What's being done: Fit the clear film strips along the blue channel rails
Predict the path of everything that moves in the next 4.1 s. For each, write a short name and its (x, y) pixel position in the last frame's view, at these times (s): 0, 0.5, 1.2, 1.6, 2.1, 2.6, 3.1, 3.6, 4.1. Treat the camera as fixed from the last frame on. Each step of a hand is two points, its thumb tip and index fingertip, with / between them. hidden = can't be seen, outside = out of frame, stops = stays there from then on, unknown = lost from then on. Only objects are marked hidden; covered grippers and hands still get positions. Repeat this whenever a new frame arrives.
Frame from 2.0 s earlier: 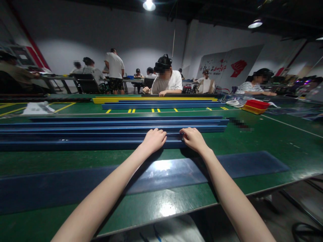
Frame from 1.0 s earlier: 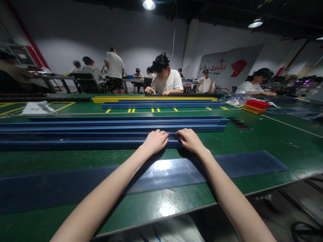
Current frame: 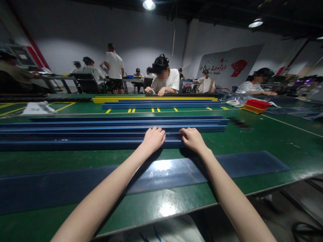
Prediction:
right hand: (184, 135)/(179, 134) (185, 136)/(179, 134) (185, 135)/(180, 135) (186, 135)/(181, 134) (187, 134)/(182, 134) (190, 133)/(184, 131) stops

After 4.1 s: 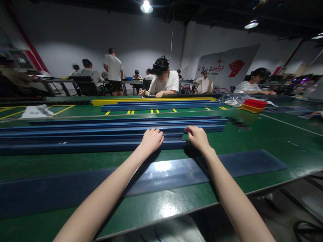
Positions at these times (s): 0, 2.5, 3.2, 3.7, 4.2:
right hand: (190, 132)/(184, 132) (189, 133)/(183, 133) (188, 133)/(183, 133) (188, 134)/(184, 134) (182, 134)/(184, 141)

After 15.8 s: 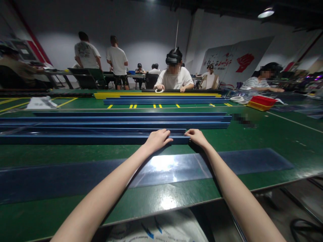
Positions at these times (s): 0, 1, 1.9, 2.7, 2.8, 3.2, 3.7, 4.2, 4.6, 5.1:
long blue channel rail with clear film lining: (98, 138) (97, 138) (106, 139) stops
left hand: (172, 140)/(168, 138) (158, 142)/(156, 140) (161, 141)/(159, 139) (162, 142)/(162, 139) (162, 141)/(162, 139) (163, 141)/(162, 139) (163, 141)/(161, 140) stops
right hand: (186, 134)/(185, 136) (173, 140)/(174, 140) (187, 138)/(187, 140) (177, 141)/(178, 138) (176, 141)/(177, 138) (176, 141)/(176, 138) (176, 141)/(175, 136) (179, 139)/(180, 137) (180, 139)/(184, 138) (183, 138)/(191, 139)

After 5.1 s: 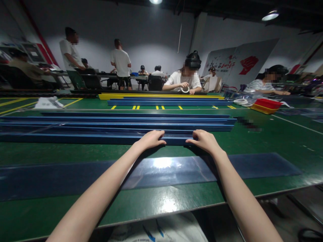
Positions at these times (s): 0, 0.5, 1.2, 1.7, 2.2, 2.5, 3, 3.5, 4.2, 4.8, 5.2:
long blue channel rail with clear film lining: (112, 138) (112, 139) (111, 139) (111, 139) (112, 139) (112, 138) (112, 138) (118, 139) (120, 139) (121, 139) (122, 139)
right hand: (187, 140)/(194, 141) (186, 140)/(194, 140) (187, 140)/(195, 140) (186, 140)/(195, 140) (186, 140)/(193, 140) (176, 140)/(180, 140) (175, 139)/(178, 141) (187, 139)/(189, 141) (188, 140)/(190, 141) (177, 140)/(181, 141) (180, 140)/(184, 141)

